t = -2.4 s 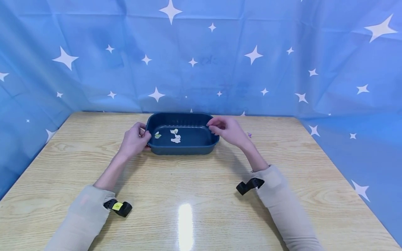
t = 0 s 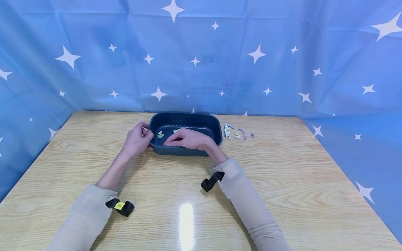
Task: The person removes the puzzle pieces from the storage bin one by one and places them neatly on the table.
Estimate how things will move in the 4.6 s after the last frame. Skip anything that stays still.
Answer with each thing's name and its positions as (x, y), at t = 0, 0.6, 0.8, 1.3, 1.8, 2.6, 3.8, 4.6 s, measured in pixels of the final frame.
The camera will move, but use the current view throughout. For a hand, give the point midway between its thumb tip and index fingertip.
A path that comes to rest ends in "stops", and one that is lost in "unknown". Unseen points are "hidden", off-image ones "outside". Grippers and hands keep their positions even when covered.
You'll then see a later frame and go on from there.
tiny purple puzzle piece: hidden hidden (168, 145) (171, 138) (177, 131) (202, 128) (252, 131) (265, 138)
right hand: (170, 146) (170, 145) (170, 145) (174, 137) (182, 132) (206, 128) (255, 133) (270, 139)

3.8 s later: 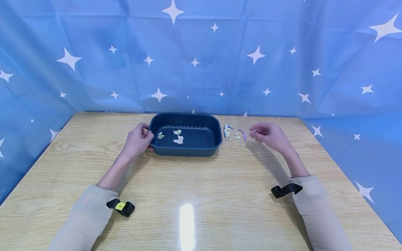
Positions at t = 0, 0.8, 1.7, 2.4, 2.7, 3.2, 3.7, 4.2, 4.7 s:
tiny purple puzzle piece: (252, 131) (265, 138) (259, 135) stops
right hand: (255, 133) (270, 139) (264, 135) (260, 126) (252, 122) (230, 122) (206, 127) (191, 129) (190, 139)

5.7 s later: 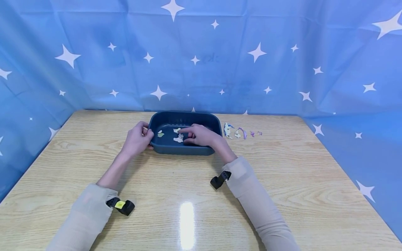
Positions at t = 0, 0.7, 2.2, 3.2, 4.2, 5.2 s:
small green and white puzzle piece: (181, 136) (181, 138) (196, 121) (231, 128) (229, 141) (228, 143)
right hand: (186, 138) (190, 139) (203, 122) (236, 131) (235, 141) (232, 127)

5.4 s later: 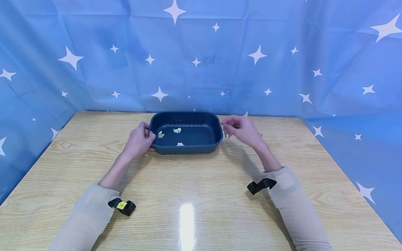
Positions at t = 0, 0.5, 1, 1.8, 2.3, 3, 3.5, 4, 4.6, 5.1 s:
red and blue puzzle piece with white back: (180, 144) (180, 144) (180, 144) (181, 145) (182, 145) (178, 144) (176, 139) (179, 136) (180, 132) (188, 130)
right hand: (228, 125) (205, 131) (187, 136) (188, 145) (188, 146) (185, 144) (182, 140) (182, 136) (184, 132) (189, 133)

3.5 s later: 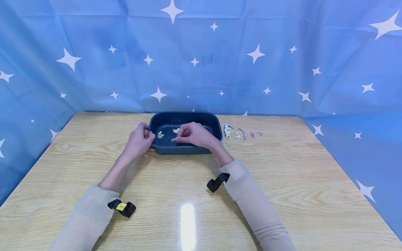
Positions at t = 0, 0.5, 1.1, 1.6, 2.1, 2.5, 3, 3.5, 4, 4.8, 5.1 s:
red and blue puzzle piece with white back: (175, 139) (178, 136) (179, 132) (186, 130) (199, 129) (213, 129) (230, 134) (240, 141) (238, 145) stops
right hand: (181, 140) (181, 136) (183, 132) (188, 133) (201, 131) (214, 131) (232, 136) (242, 146) (243, 148) (245, 141) (241, 134)

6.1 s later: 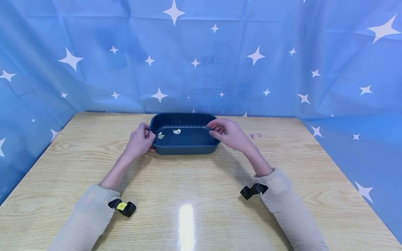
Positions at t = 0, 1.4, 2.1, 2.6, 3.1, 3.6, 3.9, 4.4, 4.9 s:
cream white puzzle piece: (177, 132) (177, 132) (177, 132) (180, 140) (181, 139) (182, 138) (182, 135) (188, 127) (200, 128)
right hand: (214, 130) (181, 129) (180, 135) (183, 139) (185, 139) (183, 135) (181, 132) (191, 125) (205, 125)

